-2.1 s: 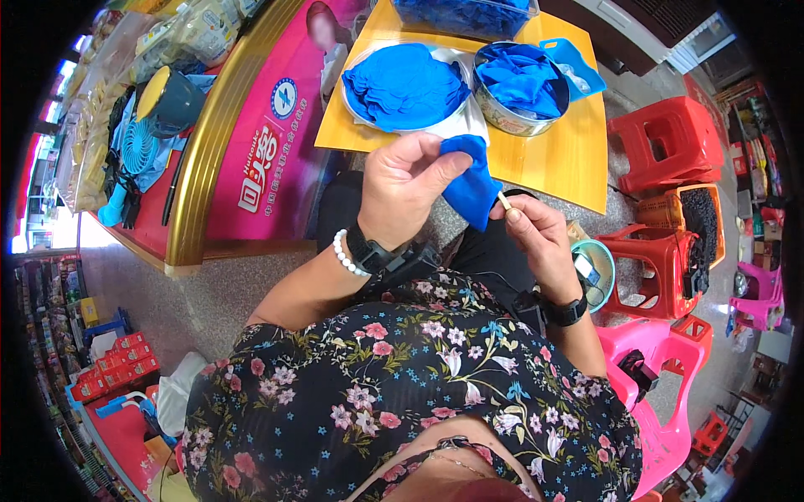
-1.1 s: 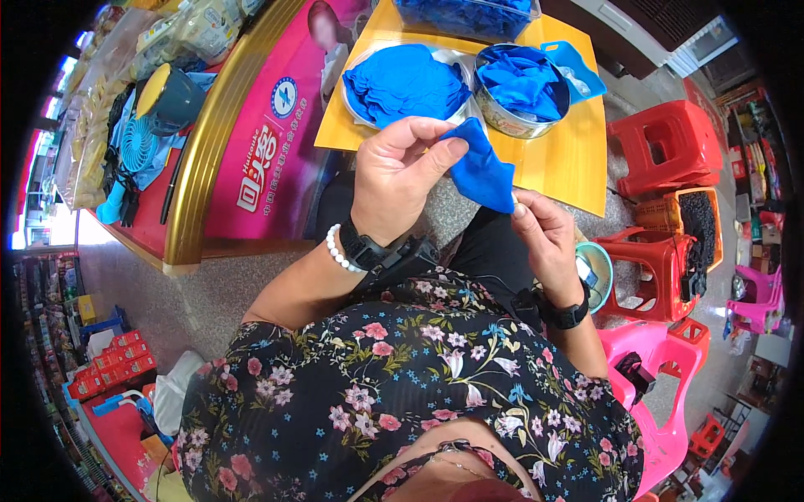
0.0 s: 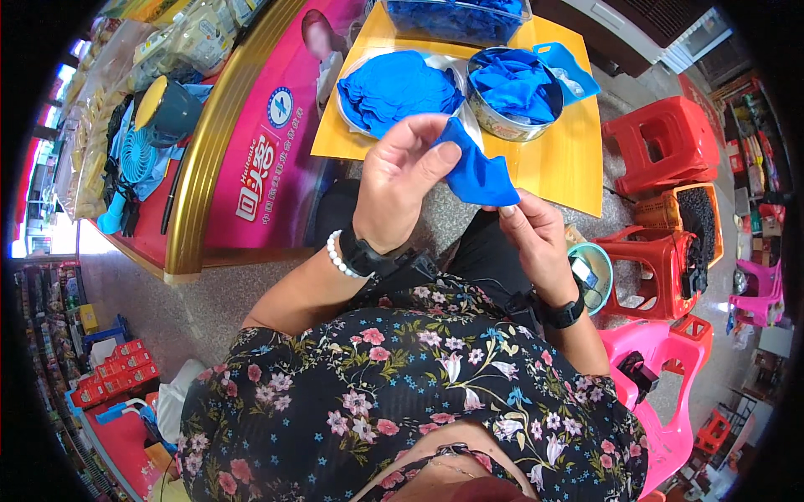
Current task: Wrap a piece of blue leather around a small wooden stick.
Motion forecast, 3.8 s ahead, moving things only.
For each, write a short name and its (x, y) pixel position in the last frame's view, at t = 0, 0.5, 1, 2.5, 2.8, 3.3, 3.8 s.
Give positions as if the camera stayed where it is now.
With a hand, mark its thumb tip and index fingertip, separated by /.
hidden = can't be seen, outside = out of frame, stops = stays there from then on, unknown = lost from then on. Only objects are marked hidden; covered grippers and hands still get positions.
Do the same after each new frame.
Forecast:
blue leather piece: (476, 169) (468, 191) (463, 187) (493, 164) (472, 176) (481, 174) (445, 196)
small wooden stick: hidden (505, 212) (499, 191) hidden (502, 201) (494, 205) (487, 209)
left hand: (454, 149)/(455, 137) (459, 158)/(462, 149) (483, 164)/(482, 156) (468, 160)/(469, 171) (466, 146)/(463, 139) (471, 154)/(464, 153) (456, 151)/(459, 148)
right hand: (504, 207)/(488, 204) (505, 219)/(491, 215) (507, 211)/(490, 211) (509, 203)/(489, 205) (498, 212)/(481, 208) (498, 207)/(477, 204) (492, 220)/(475, 216)

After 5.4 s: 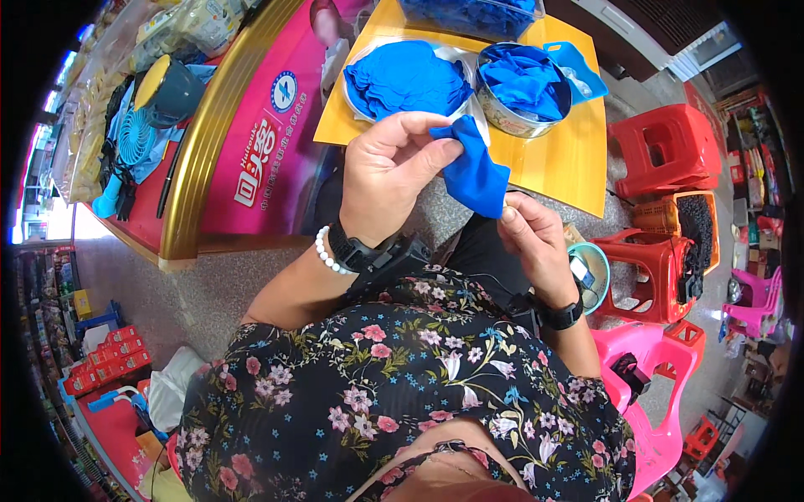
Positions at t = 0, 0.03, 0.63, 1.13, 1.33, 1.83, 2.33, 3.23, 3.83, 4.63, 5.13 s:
blue leather piece: (474, 171) (473, 171) (484, 154) (484, 166) (468, 173) (477, 179) (457, 177) (456, 212) (456, 204) (443, 174) (460, 174)
small wooden stick: (505, 206) (505, 206) hidden hidden hidden hidden (496, 200) (486, 208) (493, 202) (482, 189) (499, 195)
left hand: (448, 141)/(448, 130) (450, 143)/(450, 130) (460, 140)/(453, 128) (471, 154)/(465, 146) (461, 134)/(457, 114) (473, 140)/(477, 135) (455, 137)/(455, 123) (483, 185)/(477, 185) (486, 173)/(485, 158) (446, 129)/(457, 119) (453, 142)/(458, 132)
right hand: (505, 211)/(487, 208) (504, 209)/(486, 206) (512, 201)/(495, 189) (503, 204)/(485, 197) (502, 207)/(486, 197) (502, 208)/(484, 196) (498, 212)/(482, 207) (492, 222)/(477, 220) (497, 217)/(482, 215) (496, 215)/(478, 214) (503, 209)/(483, 214)

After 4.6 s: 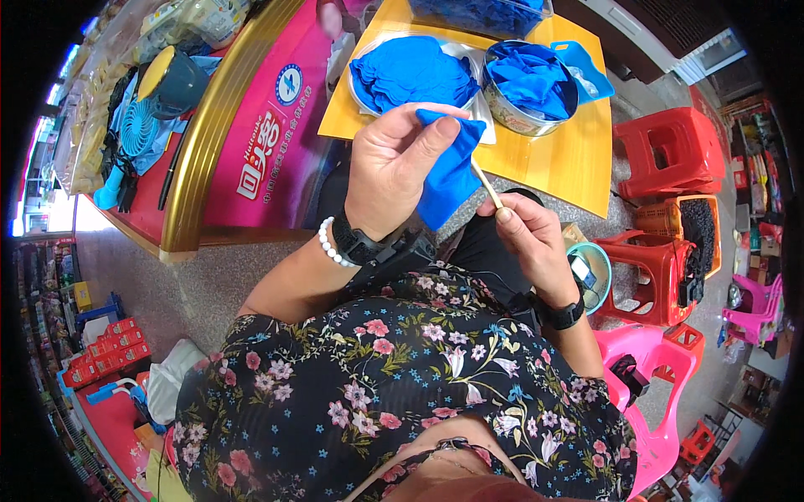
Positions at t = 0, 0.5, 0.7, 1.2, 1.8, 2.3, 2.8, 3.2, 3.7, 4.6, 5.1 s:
blue leather piece: (450, 169) (467, 170) (483, 164) (484, 157) (481, 168) (475, 141) (487, 126) (470, 121) (474, 126) (475, 140) (480, 145)
small wooden stick: (487, 186) (505, 193) (510, 195) (514, 183) (502, 186) (496, 178) (522, 156) (499, 169) (501, 171) (506, 177) (507, 178)
left hand: (454, 124)/(465, 115) (461, 138)/(465, 128) (468, 146)/(470, 135) (452, 153)/(475, 133) (454, 132)/(471, 128) (452, 137)/(445, 144) (481, 168)/(482, 156) (474, 149)/(477, 145) (480, 166)/(480, 167) (462, 141)/(465, 130) (484, 154)/(477, 160)
right hand: (501, 212)/(483, 211) (509, 206)/(488, 211) (513, 203)/(495, 198) (523, 205)/(509, 195) (514, 201)/(502, 190) (522, 203)/(521, 189) (529, 179)/(509, 181) (510, 193)/(497, 193) (508, 191)/(491, 190) (518, 195)/(505, 189) (512, 195)/(497, 191)

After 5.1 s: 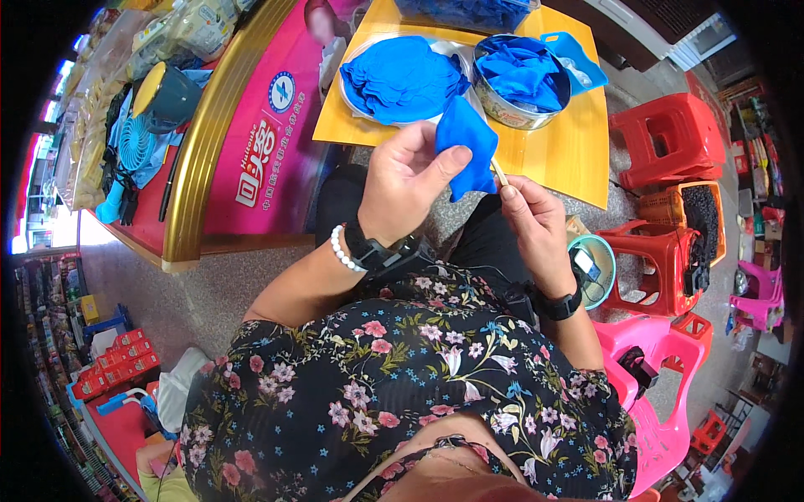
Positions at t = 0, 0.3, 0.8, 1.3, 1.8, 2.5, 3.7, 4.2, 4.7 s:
blue leather piece: (469, 142) (459, 156) (446, 142) (450, 140) (452, 147) (450, 154) (488, 167) (466, 152) (473, 141)
small wooden stick: (500, 173) (488, 175) (484, 168) (484, 171) (487, 175) (490, 173) (558, 130) (537, 137) (545, 141)
left hand: (472, 150)/(467, 157) (450, 144)/(436, 157) (438, 128)/(441, 125) (459, 144)/(451, 151) (438, 120)/(433, 121) (442, 128)/(438, 140) (474, 173)/(469, 163) (426, 117)/(440, 114) (467, 169)/(479, 150)
right hand: (506, 191)/(491, 187) (495, 192)/(483, 189) (495, 187)/(482, 186) (490, 186)/(477, 193) (496, 195)/(478, 201) (498, 190)/(485, 192) (522, 152)/(516, 152) (505, 169)/(502, 168) (512, 165)/(509, 165)

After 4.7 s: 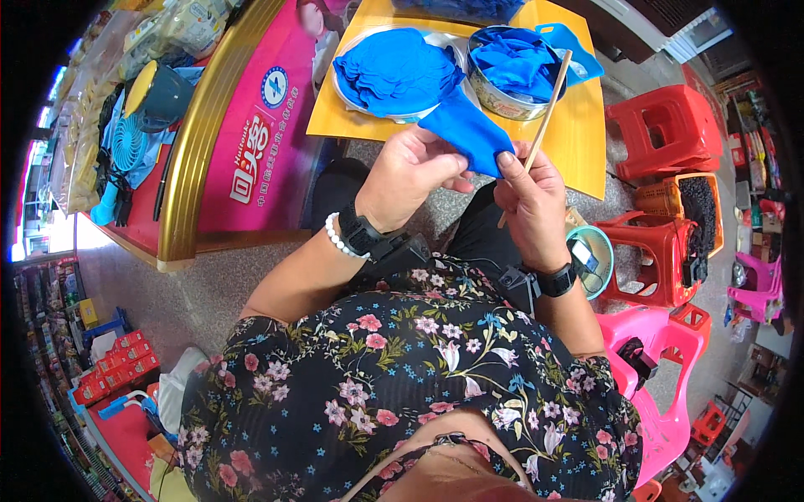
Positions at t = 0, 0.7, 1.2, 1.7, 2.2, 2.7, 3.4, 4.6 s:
blue leather piece: (469, 132) (487, 165) (496, 157) (492, 165) (482, 178) (465, 144) (471, 172) (472, 161)
small wooden stick: (541, 131) (536, 117) (548, 113) (540, 116) (528, 116) (515, 117) (518, 120) (531, 109)
left hand: (463, 159)/(475, 140) (469, 161)/(477, 152) (478, 170)/(475, 155) (478, 152)/(488, 161) (473, 141)/(479, 134) (432, 112)/(440, 113) (462, 126)/(442, 164) (478, 179)/(483, 162)
right hand: (508, 156)/(505, 155) (499, 152)/(500, 143) (511, 135)/(515, 149) (506, 142)/(503, 144) (500, 143)/(497, 145) (499, 152)/(494, 153) (494, 151)/(491, 158) (511, 145)/(497, 148)

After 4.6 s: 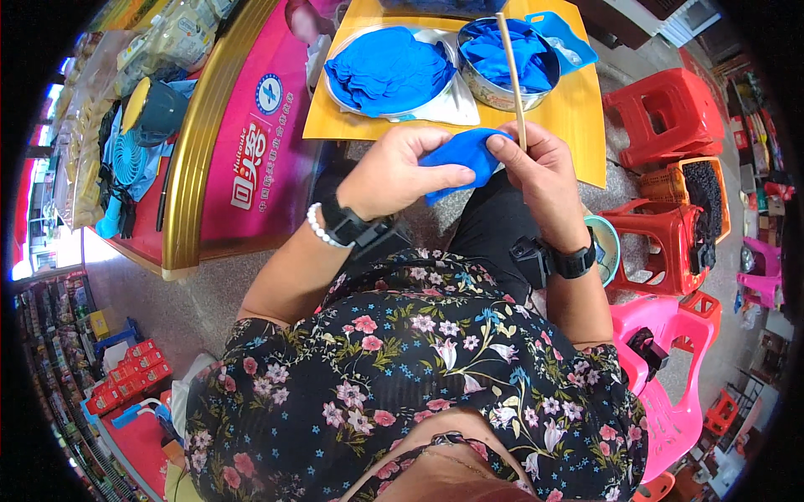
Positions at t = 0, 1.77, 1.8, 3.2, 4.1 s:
blue leather piece: (462, 156) (445, 123) (445, 122) (438, 148) (442, 129)
small wooden stick: (518, 98) (493, 148) (493, 148) (483, 164) (490, 154)
left hand: (469, 173)/(474, 156) (446, 134)/(449, 142) (446, 133)/(449, 142) (449, 127)/(452, 118) (457, 140)/(453, 127)
right hand: (499, 136)/(487, 141) (503, 171)/(489, 160) (503, 171)/(489, 161) (495, 178)/(478, 172) (504, 175)/(484, 171)

